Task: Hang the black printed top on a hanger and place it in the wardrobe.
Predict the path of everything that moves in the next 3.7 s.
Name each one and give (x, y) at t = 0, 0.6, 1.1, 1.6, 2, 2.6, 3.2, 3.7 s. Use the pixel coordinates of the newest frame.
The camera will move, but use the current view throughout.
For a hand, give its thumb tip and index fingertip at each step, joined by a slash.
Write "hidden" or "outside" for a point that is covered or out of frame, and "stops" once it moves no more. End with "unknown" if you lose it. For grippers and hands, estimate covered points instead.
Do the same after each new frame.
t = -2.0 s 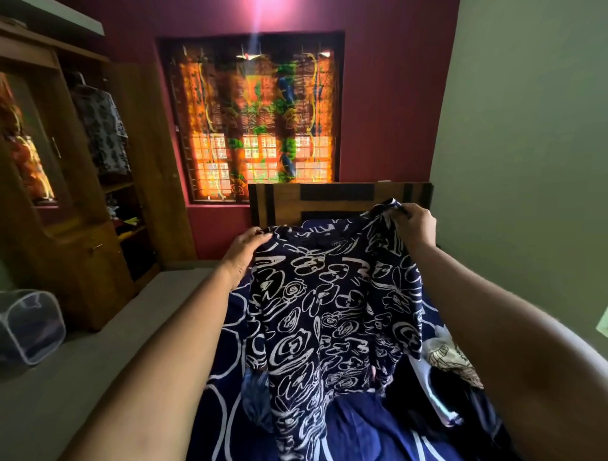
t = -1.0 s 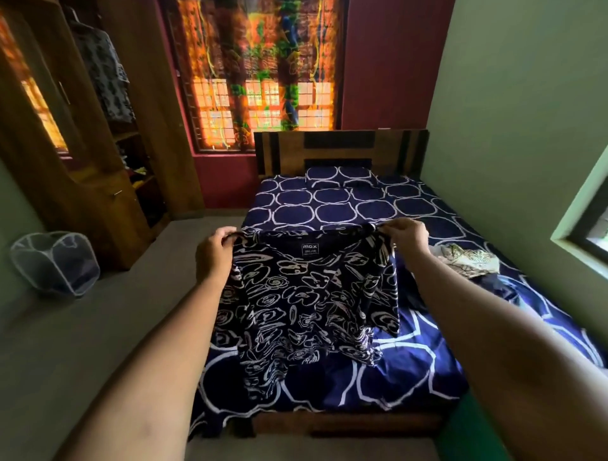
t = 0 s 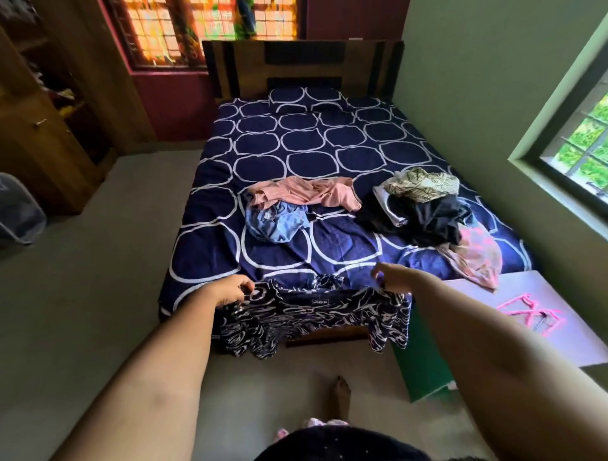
black top with white floral print: (309, 314) (326, 327) (324, 238) (317, 228) (309, 228) stops
left hand: (234, 302)/(251, 298) (242, 258)/(266, 261) (266, 197)/(277, 197) (280, 206)/(279, 195) (287, 205)/(289, 201) (309, 220)/(316, 218) (357, 257)/(364, 255) (420, 298)/(424, 298)
right hand: (386, 285)/(374, 287) (390, 251)/(392, 251) (369, 194)/(370, 197) (351, 201)/(348, 191) (339, 201)/(338, 195) (355, 237)/(356, 234) (402, 284)/(402, 280) (477, 352)/(479, 348)

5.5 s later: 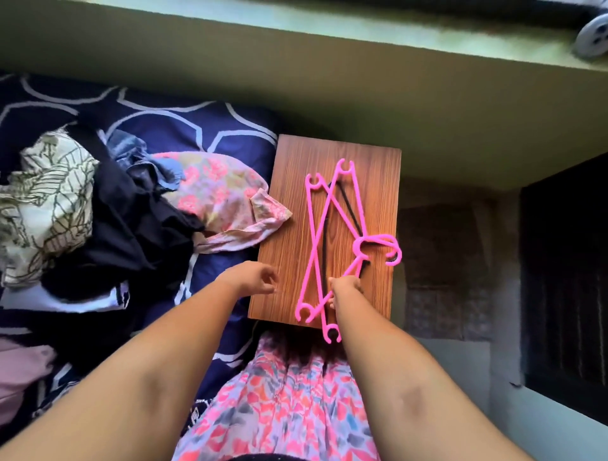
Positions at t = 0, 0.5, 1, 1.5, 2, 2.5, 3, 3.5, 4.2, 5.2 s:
black top with white floral print: (67, 385) (67, 385) (67, 385) (67, 385) (67, 385) (67, 385) (67, 385) (159, 448) outside outside
pink plastic hanger: hidden (328, 221) (310, 184) (257, 206) (114, 368) outside outside (46, 432) (29, 440) outside
left hand: (273, 290)/(274, 282) (265, 276)/(266, 267) (232, 268)/(229, 255) (207, 379)/(199, 356) outside outside outside outside outside outside

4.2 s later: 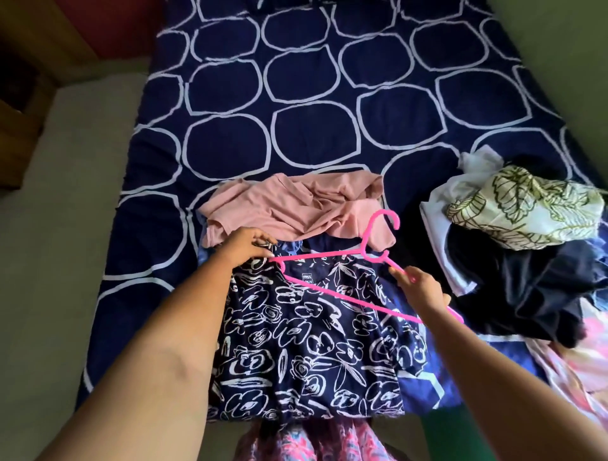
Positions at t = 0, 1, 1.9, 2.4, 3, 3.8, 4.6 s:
black top with white floral print: (309, 337) (326, 389) outside (301, 458) outside hidden hidden
pink plastic hanger: (361, 276) (359, 289) (343, 347) (250, 309) (189, 332) outside hidden
left hand: (270, 261)/(274, 246) (281, 294)/(288, 274) (299, 328)/(312, 322) (193, 311)/(197, 308) (118, 341)/(118, 342) outside unknown
right hand: (394, 266)/(406, 288) (383, 275)/(401, 293) (311, 337)/(296, 305) (354, 277)/(349, 257) (346, 293)/(346, 282) outside unknown

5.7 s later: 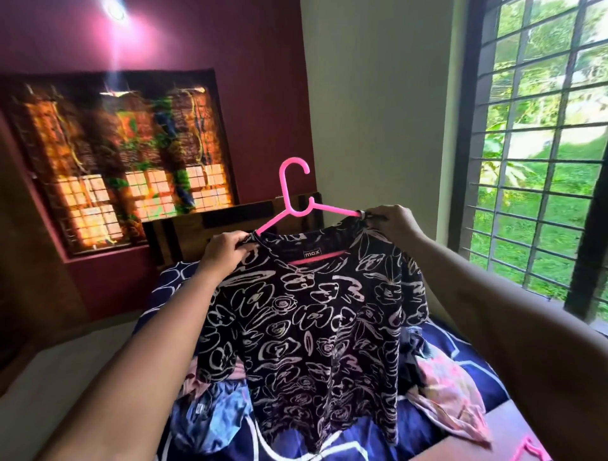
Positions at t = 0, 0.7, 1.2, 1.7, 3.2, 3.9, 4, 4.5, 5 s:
black top with white floral print: (318, 337) (312, 329) (306, 326) (281, 332) (272, 339) (293, 317) (295, 321) (290, 337) (210, 406)
pink plastic hanger: (304, 231) (308, 210) (287, 220) (264, 221) (259, 208) (276, 209) (274, 212) (261, 232) (175, 278)
left hand: (254, 246)/(252, 239) (211, 242)/(203, 233) (233, 231)/(230, 222) (206, 227)/(204, 222) (258, 340)/(283, 311) (185, 343)/(177, 347) (159, 303)/(155, 311) (171, 272)/(172, 272) (50, 362)/(31, 345)
right hand: (367, 222)/(367, 213) (360, 203)/(358, 194) (336, 208)/(334, 198) (354, 205)/(354, 196) (302, 191)/(300, 194) (316, 195)/(313, 197) (313, 197)/(310, 199) (297, 214)/(293, 215) (213, 257)/(214, 257)

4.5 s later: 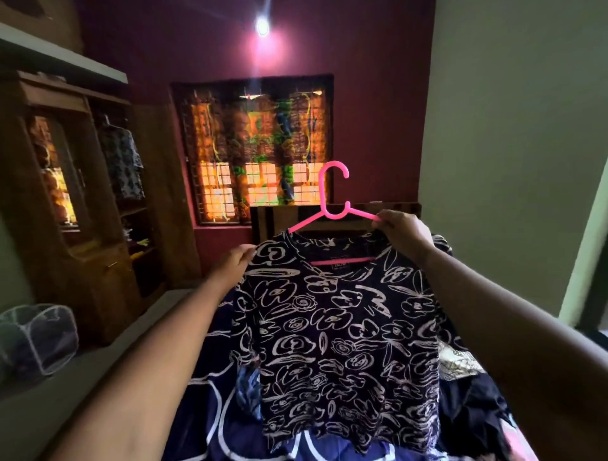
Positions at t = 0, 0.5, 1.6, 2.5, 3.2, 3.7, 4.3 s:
black top with white floral print: (344, 342) (260, 378) outside outside outside (59, 287) (144, 256)
pink plastic hanger: (335, 233) (254, 259) outside outside outside (74, 238) (153, 218)
left hand: (253, 253)/(254, 254) (161, 300)/(153, 284) outside outside outside (2, 285)/(10, 281) (113, 245)/(119, 243)
right hand: (374, 222)/(371, 222) (289, 248)/(290, 248) outside outside (18, 252)/(23, 251) (87, 236)/(94, 235) (163, 216)/(167, 215)

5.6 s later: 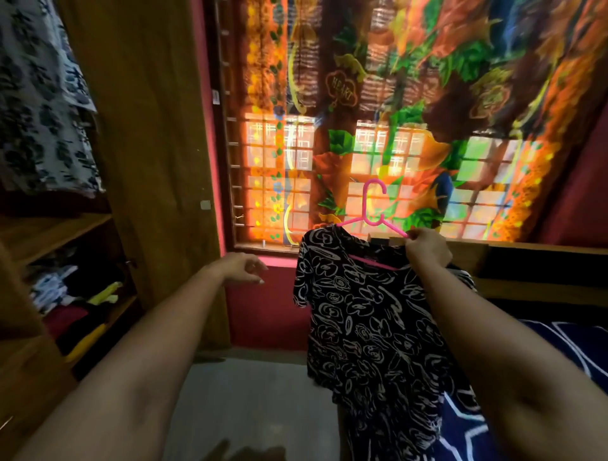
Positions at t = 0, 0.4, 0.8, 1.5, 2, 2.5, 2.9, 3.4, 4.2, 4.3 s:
black top with white floral print: (380, 337) (344, 269) (299, 253) (194, 229) (138, 188) (57, 128) outside outside (4, 52) (10, 57)
pink plastic hanger: (373, 238) (328, 201) (275, 201) (162, 184) (93, 131) outside outside outside outside outside
left hand: (261, 284)/(264, 271) (254, 245)/(254, 237) (214, 235)/(216, 230) (127, 217)/(125, 209) (59, 151)/(43, 140) outside outside outside stops
right hand: (403, 235)/(403, 232) (348, 195)/(348, 193) (293, 191)/(291, 191) (180, 176)/(181, 177) (115, 120)/(109, 119) (27, 26)/(15, 24) outside outside outside outside

